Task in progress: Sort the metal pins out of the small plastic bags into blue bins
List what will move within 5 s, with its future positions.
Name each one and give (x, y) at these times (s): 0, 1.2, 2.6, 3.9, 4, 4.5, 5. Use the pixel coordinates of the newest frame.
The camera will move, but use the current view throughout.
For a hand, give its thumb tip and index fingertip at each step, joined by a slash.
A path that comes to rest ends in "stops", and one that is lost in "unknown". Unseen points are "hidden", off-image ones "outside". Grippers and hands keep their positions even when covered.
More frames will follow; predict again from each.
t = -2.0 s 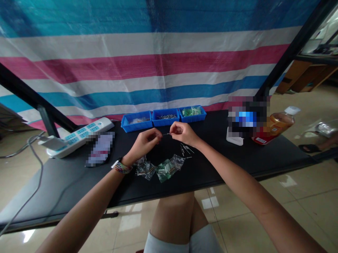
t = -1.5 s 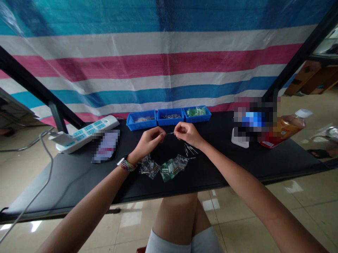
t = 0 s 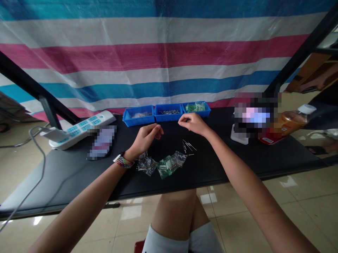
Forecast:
thin metal pin: hidden hidden (167, 128) (182, 114) hidden hidden hidden
right hand: (180, 125)/(180, 126) (176, 136)/(178, 135) (167, 128)/(171, 129) (179, 115)/(179, 115) (178, 123)/(180, 124) (188, 143)/(187, 142) (187, 138)/(189, 136)

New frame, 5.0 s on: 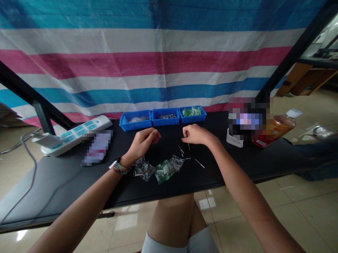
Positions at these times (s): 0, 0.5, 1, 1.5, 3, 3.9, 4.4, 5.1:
thin metal pin: (189, 147) (189, 147) (178, 140) (167, 133) (162, 131) (163, 133) (165, 126) (176, 117)
left hand: (159, 131)/(160, 138) (160, 131)/(161, 139) (159, 131)/(160, 139) (167, 140)/(166, 139) (161, 133)/(158, 136) stops
right hand: (184, 142)/(186, 140) (187, 143)/(185, 140) (188, 142)/(185, 140) (169, 130)/(171, 129) (166, 129)/(169, 133) (167, 133)/(169, 132) (170, 127)/(174, 128) (180, 118)/(176, 119)

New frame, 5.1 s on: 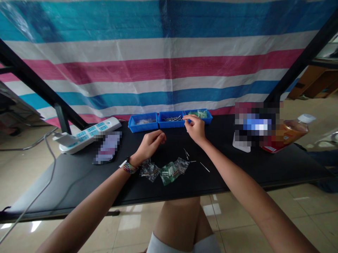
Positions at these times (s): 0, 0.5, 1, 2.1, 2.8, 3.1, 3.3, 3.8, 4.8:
thin metal pin: (185, 151) (186, 152) hidden (170, 135) (170, 134) (170, 134) (170, 133) hidden hidden
thin metal pin: (187, 155) (187, 155) (187, 155) (187, 155) (187, 155) (187, 155) (187, 155) (187, 155) (172, 143)
left hand: (165, 134)/(165, 141) (166, 134)/(165, 142) (167, 135)/(166, 142) (168, 135)/(164, 143) (167, 136)/(165, 139) (166, 134)/(165, 140) (166, 133)/(165, 139) (165, 132)/(165, 137) (170, 141)/(170, 140)
right hand: (185, 121)/(182, 122) (184, 152)/(189, 150) (182, 147)/(183, 145) (171, 136)/(175, 134) (171, 131)/(174, 135) (171, 135)/(175, 133) (172, 132)/(176, 132) (179, 128)/(180, 130) (172, 145)/(174, 143)

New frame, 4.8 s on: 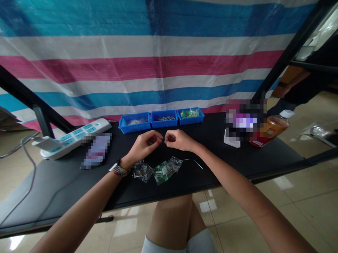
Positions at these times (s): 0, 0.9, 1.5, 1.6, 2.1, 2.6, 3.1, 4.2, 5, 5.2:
thin metal pin: (164, 142) (162, 136) (161, 134) (160, 134) (162, 134) (171, 120) hidden hidden hidden hidden
clear bag of pins: (139, 167) (139, 167) (139, 167) (139, 167) (139, 167) (139, 167) (139, 167) (158, 135) (155, 138) (154, 139)
left hand: (163, 141)/(163, 140) (160, 133)/(157, 139) (160, 135)/(158, 137) (159, 135)/(158, 138) (159, 134)/(160, 140) (145, 126)/(148, 135) (145, 125)/(148, 135) (159, 146)/(167, 141) (157, 144)/(166, 140) (155, 143)/(165, 138)
right hand: (165, 144)/(167, 143) (162, 140)/(167, 136) (162, 134)/(165, 136) (162, 133)/(165, 135) (164, 135)/(168, 133) (172, 122)/(174, 123) (153, 158)/(145, 157) (160, 138)/(158, 132) (163, 135)/(160, 134) (162, 137)/(160, 135)

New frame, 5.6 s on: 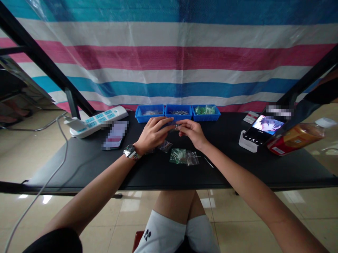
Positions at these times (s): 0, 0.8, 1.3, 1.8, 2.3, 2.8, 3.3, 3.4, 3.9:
clear bag of pins: (176, 126) (152, 111) hidden hidden hidden hidden hidden hidden hidden
clear bag of pins: (165, 147) (165, 147) (168, 135) (175, 127) (175, 128) (170, 123) (152, 112) (152, 112) hidden
clear bag of pins: (156, 161) (156, 161) (156, 161) (156, 161) (156, 161) (156, 161) (152, 145) (159, 145) (167, 134)
left hand: (167, 131)/(177, 127) (151, 110)/(147, 111) (160, 121)/(161, 117) (171, 132)/(175, 131) (171, 130)/(172, 123) (165, 122)/(167, 122) (146, 110)/(144, 108) (145, 111)/(143, 108) (162, 120)/(164, 123)
right hand: (176, 128)/(177, 124) (170, 144)/(167, 140) (171, 136)/(168, 136) (176, 127)/(175, 124) (176, 129)/(176, 127) (178, 129)/(177, 124) (160, 162)/(151, 153) (163, 155)/(156, 150) (170, 136)/(168, 136)

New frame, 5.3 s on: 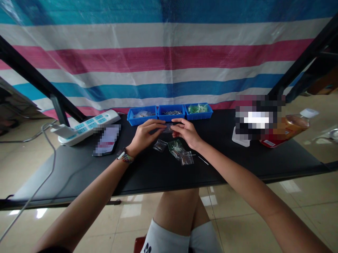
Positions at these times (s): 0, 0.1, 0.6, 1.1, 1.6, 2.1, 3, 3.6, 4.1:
clear bag of pins: (168, 129) (165, 127) (143, 113) hidden hidden hidden hidden hidden hidden
clear bag of pins: (160, 145) (160, 145) (157, 148) (162, 141) (170, 130) (167, 128) (147, 116) (149, 114) (149, 114)
green bag of pins: (176, 148) (176, 148) (176, 148) (176, 148) (176, 148) (176, 148) (176, 148) (174, 144) (175, 133)
left hand: (163, 129)/(167, 127) (161, 126)/(163, 126) (140, 114)/(139, 113) (155, 122)/(157, 123) (166, 132)/(168, 130) (165, 130)/(166, 124) (151, 118)/(147, 114) (145, 118)/(145, 117) (168, 135)/(173, 129)
right hand: (170, 127)/(173, 122) (171, 125)/(173, 123) (161, 153)/(155, 151) (165, 136)/(167, 137) (170, 125)/(173, 127) (168, 128)/(170, 127) (171, 141)/(170, 142) (170, 147)/(173, 140) (169, 128)/(172, 126)

